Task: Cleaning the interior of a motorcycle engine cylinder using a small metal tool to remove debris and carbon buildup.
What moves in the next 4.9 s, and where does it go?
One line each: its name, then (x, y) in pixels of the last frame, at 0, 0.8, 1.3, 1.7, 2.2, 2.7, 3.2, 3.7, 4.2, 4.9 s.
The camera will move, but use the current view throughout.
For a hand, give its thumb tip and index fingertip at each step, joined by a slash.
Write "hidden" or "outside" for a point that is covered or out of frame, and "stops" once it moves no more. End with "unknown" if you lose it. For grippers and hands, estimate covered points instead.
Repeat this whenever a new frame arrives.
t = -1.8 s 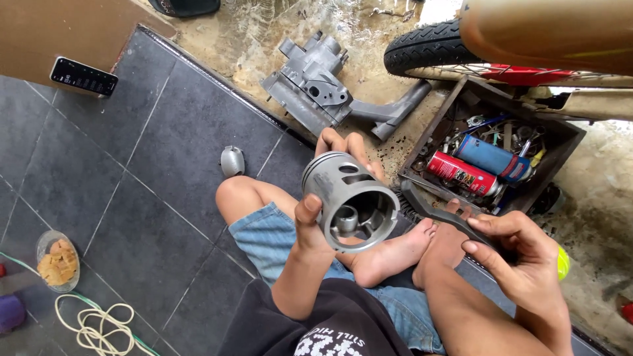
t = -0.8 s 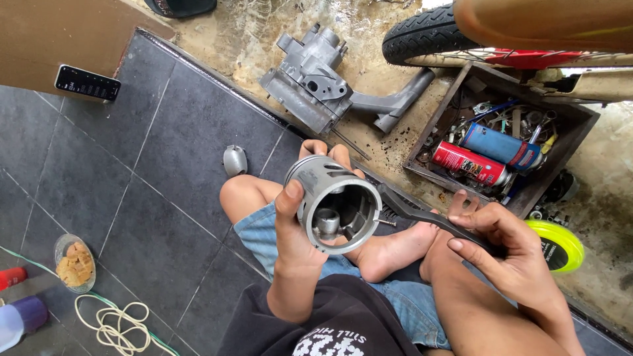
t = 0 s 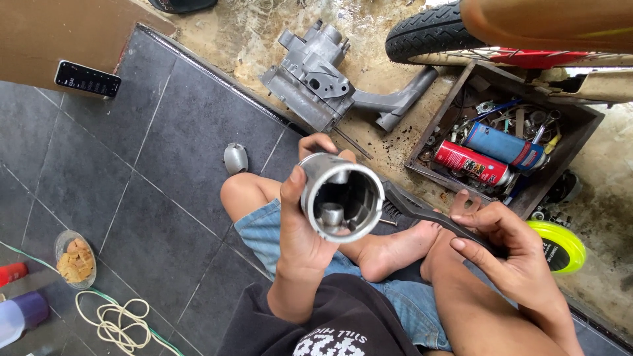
silver metal piston: (340, 197) (331, 210) (346, 178) (349, 158) (368, 158) (390, 169) (393, 168) (338, 141) (343, 162) (314, 167)
black-handled wire brush: (437, 218) (470, 233) (410, 210) (432, 191) (431, 186) (444, 196) (455, 199) (451, 196) (430, 182) (384, 195)
left hand: (297, 173)/(327, 148) (298, 192)/(329, 162) (351, 174)/(342, 141) (357, 149)/(338, 129) (382, 152)/(357, 129) (406, 167)/(382, 135) (411, 177)/(365, 101) (369, 146)/(304, 101) (372, 168)/(301, 121) (286, 150)/(302, 139)
right hand: (460, 248)/(462, 229) (492, 266)/(506, 241) (435, 248)/(402, 213) (477, 253)/(446, 202) (461, 232)/(443, 198) (450, 223)/(444, 205) (471, 226)/(464, 212) (475, 228)/(474, 205) (447, 202)/(450, 187) (391, 205)/(392, 197)

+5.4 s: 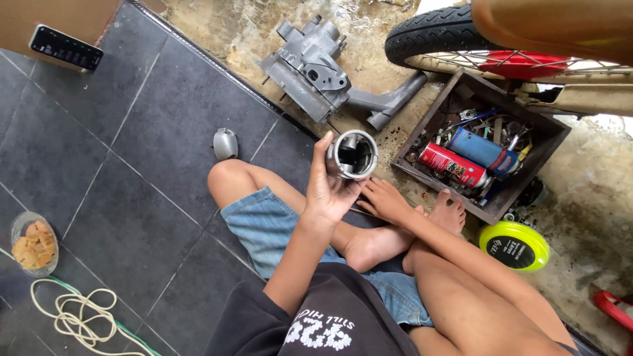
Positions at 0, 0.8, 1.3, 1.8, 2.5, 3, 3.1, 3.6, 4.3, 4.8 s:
silver metal piston: (351, 155) (355, 194) (350, 186) (326, 176) (328, 171) (315, 170) (315, 171) (322, 180) (342, 188) (347, 193)
thin dark metal file: hidden hidden hidden hidden hidden hidden hidden hidden (450, 174) (396, 212)
long brass-colored bolt: hidden hidden hidden (385, 199) (384, 208) (384, 216) stops
left hand: (328, 133)/(346, 143) (319, 168)/(354, 153) (317, 160)/(349, 149) (290, 152)/(319, 144) (292, 146)/(316, 137) (280, 146)/(305, 139) (279, 147)/(304, 140) (288, 155)/(314, 144) (310, 162)/(336, 146) (318, 168)/(344, 153)
right hand: (357, 203)/(361, 191) (352, 204)/(353, 192) (351, 200)/(350, 191) (388, 189)/(385, 193) (373, 198)/(376, 195) (353, 220)/(358, 208) (346, 210)/(351, 201) (343, 188)/(342, 180) (458, 175)/(474, 156) (414, 207)/(421, 206)

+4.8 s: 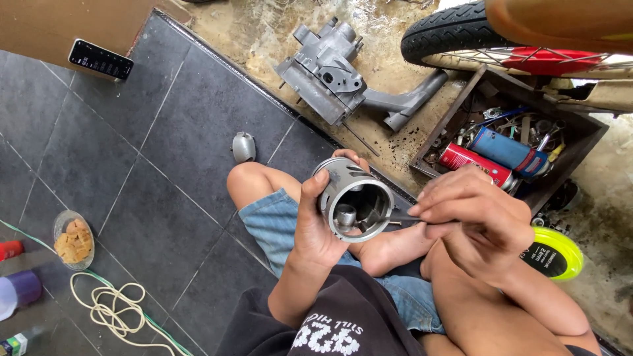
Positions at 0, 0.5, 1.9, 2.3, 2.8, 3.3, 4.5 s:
silver metal piston: (353, 200) (360, 201) (366, 178) (368, 195) (365, 196) (363, 187) (362, 183)
thin dark metal file: (404, 220) (444, 215) (392, 195) (384, 190) hidden hidden hidden
left hand: (323, 175)/(350, 159) (331, 178)/(354, 160) (336, 170)/(359, 147) (346, 174)/(378, 168) (348, 163)/(381, 177) (344, 155)/(375, 168) (345, 151)/(370, 165)
right hand: (421, 215)/(428, 215) (480, 221)/(497, 207) (446, 231)/(420, 189) (394, 229)/(398, 197) (396, 240)/(387, 198) (400, 212)/(391, 177) (396, 200)/(387, 171)

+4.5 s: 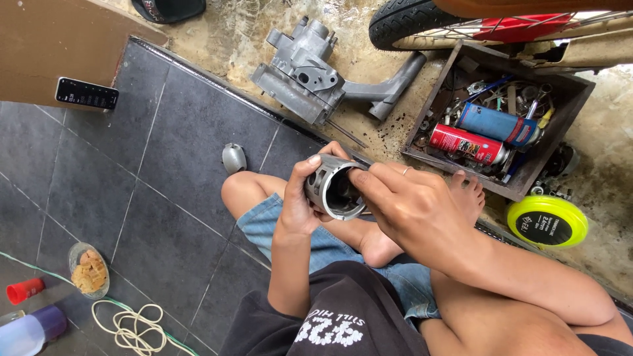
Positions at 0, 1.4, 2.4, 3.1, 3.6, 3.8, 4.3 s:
silver metal piston: (335, 187) (355, 181) (362, 181) (361, 186) (357, 182) stops
left hand: (312, 158)/(342, 168) (338, 148)/(364, 161) (344, 148)/(372, 159) (346, 153)/(378, 168) (343, 148)/(373, 164) stops
right hand: (368, 199)/(353, 173) (387, 196)/(378, 175) (393, 197)/(383, 171) (395, 209)/(379, 184) (385, 191)/(375, 174) (387, 202)/(375, 181) (385, 194)/(371, 173)

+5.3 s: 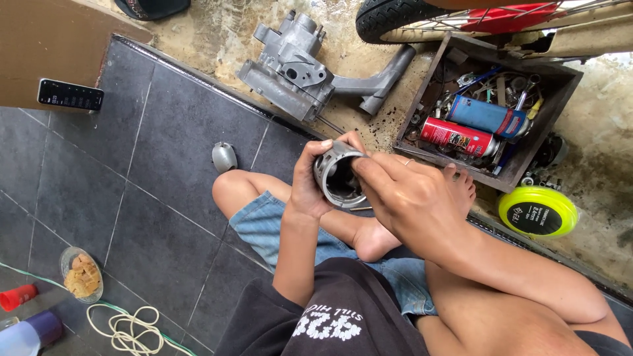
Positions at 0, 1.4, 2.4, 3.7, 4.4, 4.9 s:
silver metal piston: (341, 175) (334, 176) (336, 175) (328, 183) (335, 186) (344, 181)
left hand: (323, 143)/(354, 155) (316, 144)/(349, 154) (325, 143)/(352, 156) (317, 151)/(350, 162) (316, 155)/(353, 167) (323, 156)/(345, 159)
right hand: (365, 180)/(358, 162) (356, 184)/(347, 164) (352, 172)/(350, 175) (350, 188)/(341, 188) (367, 214)/(351, 189) (373, 206)/(360, 199)

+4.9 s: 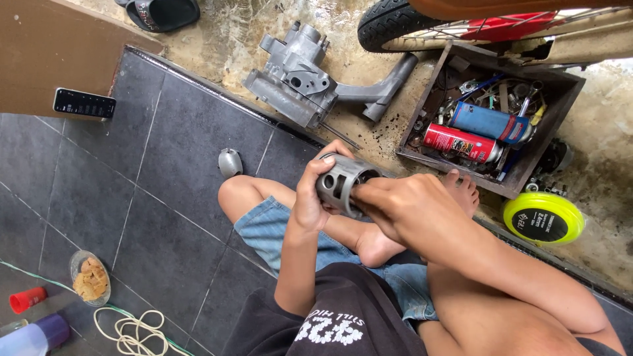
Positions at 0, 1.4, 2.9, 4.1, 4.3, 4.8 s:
silver metal piston: (346, 185) (347, 182) (345, 184) (335, 178) (337, 175) (340, 174)
left hand: (326, 160)/(348, 164) (334, 158)/(350, 159) (324, 157)/(348, 160) (320, 155)/(334, 158) (322, 153)/(334, 156) (324, 150)/(339, 151)
right hand: (374, 210)/(362, 202) (374, 184)/(366, 196) (365, 200)/(358, 193) (352, 176)/(363, 196) (350, 171)/(362, 191) (356, 170)/(368, 193)

